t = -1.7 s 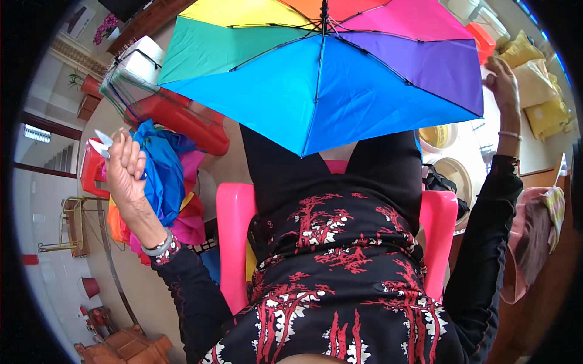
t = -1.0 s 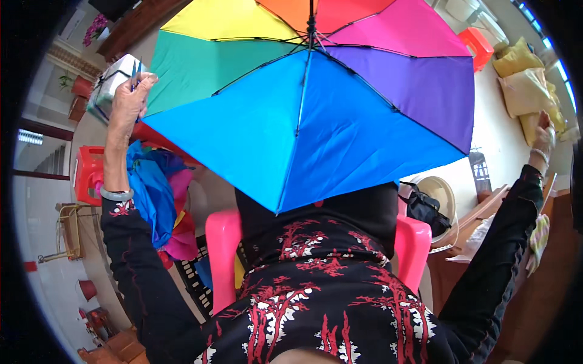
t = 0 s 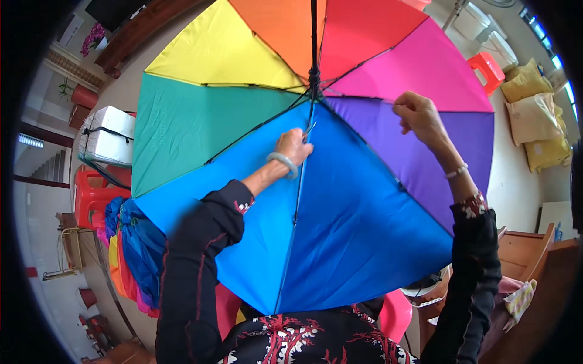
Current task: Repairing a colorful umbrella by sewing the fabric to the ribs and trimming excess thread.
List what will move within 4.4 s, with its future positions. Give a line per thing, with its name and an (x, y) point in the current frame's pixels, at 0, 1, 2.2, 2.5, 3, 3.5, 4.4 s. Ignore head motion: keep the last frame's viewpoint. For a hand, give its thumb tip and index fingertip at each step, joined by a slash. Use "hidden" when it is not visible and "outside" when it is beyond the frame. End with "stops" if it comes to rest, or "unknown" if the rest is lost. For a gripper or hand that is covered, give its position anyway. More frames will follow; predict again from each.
rainbow umbrella: (314, 102) (309, 93) (310, 90) (310, 89) (311, 89) (311, 89) (331, 87)
small thread snips: (308, 133) (286, 125) (279, 123) (278, 122) (283, 124) (280, 122) hidden
sewing needle with dark thread: (394, 105) (305, 132) (305, 131) (304, 130) hidden hidden (316, 126)
left hand: (311, 146)/(301, 143) (294, 132)/(293, 132) (288, 127)/(285, 125) (286, 125)/(284, 124) (291, 126)/(289, 124) (288, 126)/(287, 125) (311, 127)/(311, 125)
right hand: (396, 108)/(394, 109) (312, 135)/(311, 135) (312, 131)/(311, 130) (311, 130)/(310, 129) unknown

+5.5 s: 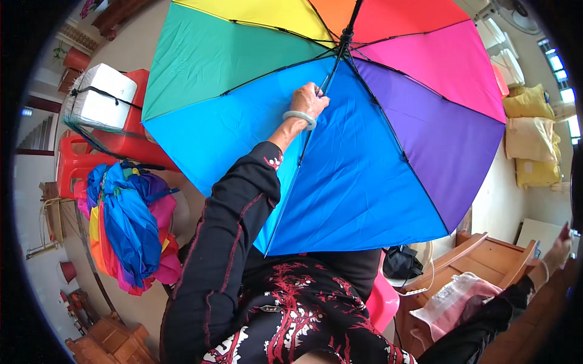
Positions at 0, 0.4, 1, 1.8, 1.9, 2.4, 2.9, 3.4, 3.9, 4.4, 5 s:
small thread snips: (320, 89) (319, 85) (306, 85) (310, 89) (310, 89) (313, 91) (304, 85) (307, 88) (296, 86) stops
sewing needle with dark thread: hidden hidden (331, 90) (321, 91) (321, 91) (320, 92) (325, 99) stops
left hand: (324, 98)/(312, 93) (330, 96)/(321, 94) (314, 90)/(310, 99) (311, 93)/(313, 86) (311, 95)/(312, 89) (310, 94)/(309, 91) (302, 93)/(302, 90) (308, 96)/(308, 92) (303, 92)/(300, 90) unknown
right hand: (536, 191)/(534, 186) (540, 188)/(538, 179) (336, 96)/(335, 95) (325, 94)/(326, 95) (325, 94)/(325, 95) (326, 97)/(327, 97) (327, 108)/(332, 102) stops

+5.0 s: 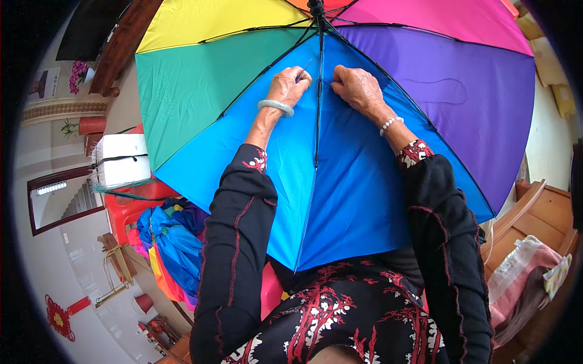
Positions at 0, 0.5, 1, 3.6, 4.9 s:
small thread snips: (298, 78) (308, 75) (312, 72) (289, 69) (303, 69)
sewing needle with dark thread: (330, 81) (330, 80) (331, 78) (513, 62) (505, 50)

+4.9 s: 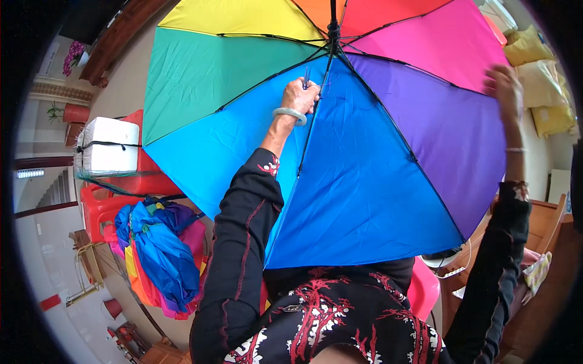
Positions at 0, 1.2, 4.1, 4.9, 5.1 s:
rainbow umbrella: (332, 56) (335, 56) (351, 55) (338, 58) (338, 58)
small thread snips: (306, 80) (324, 83) (333, 77) (315, 100) (320, 98)
sewing needle with dark thread: (487, 77) (431, 88) hidden (330, 96) (329, 95)
left hand: (318, 87)/(316, 90) (324, 93)/(319, 86) (330, 90)/(327, 87) (308, 106)/(306, 100) (314, 97)/(310, 100)
right hand: (496, 68)/(490, 65) (429, 86)/(434, 90) unknown

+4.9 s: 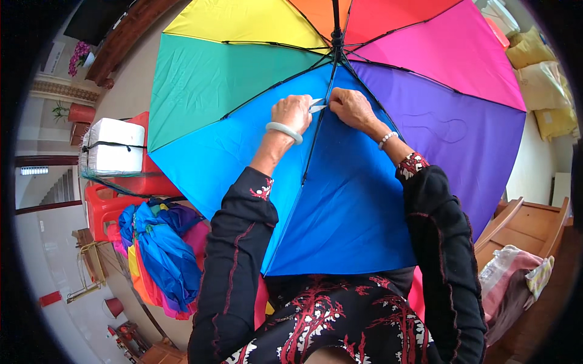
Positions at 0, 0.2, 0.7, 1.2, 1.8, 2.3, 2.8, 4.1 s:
rainbow umbrella: (336, 64) (337, 64) (336, 62) (319, 64) (332, 58) (327, 56) stops
small thread snips: (314, 106) (319, 104) (316, 101) (292, 100) (335, 101) (322, 92) (309, 93) (311, 96)
sewing needle with dark thread: (329, 102) (328, 101) (355, 100) (434, 112) (518, 141) (481, 147) (376, 76) (322, 93)
left hand: (307, 112)/(306, 106) (314, 103)/(310, 106) (318, 107)/(310, 106) (293, 108)/(289, 106) (338, 110)/(328, 109) (324, 102)/(316, 101) (320, 98)/(313, 99) (311, 100)/(312, 94)
right hand: (333, 103)/(334, 102) (333, 103)/(334, 103) (364, 94)/(367, 95) unknown

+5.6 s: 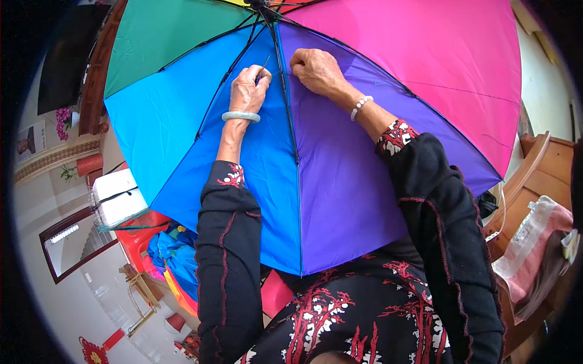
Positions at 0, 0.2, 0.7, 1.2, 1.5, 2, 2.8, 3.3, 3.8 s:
small thread snips: (260, 76) (258, 75) (252, 79) (252, 79) (253, 78) (254, 80) (269, 67) (272, 70) (283, 62)
sewing needle with dark thread: (290, 72) (287, 72) (285, 74) (283, 74) (283, 75) (284, 74) (287, 69) (326, 29) hidden
left hand: (267, 78)/(266, 77) (266, 78)/(265, 78) (263, 79)/(263, 78) (264, 80)/(263, 79) (263, 79)/(262, 77) (263, 79)/(263, 77) (280, 72)/(274, 67) (293, 78)/(278, 75) (299, 71)/(286, 71)
right hand: (297, 65)/(295, 65) (296, 66)/(294, 65) (294, 67)/(292, 67) (294, 69)/(290, 68) (293, 70)/(289, 69) (294, 69)/(291, 69) (293, 67)/(294, 64) (331, 10)/(329, 12) unknown

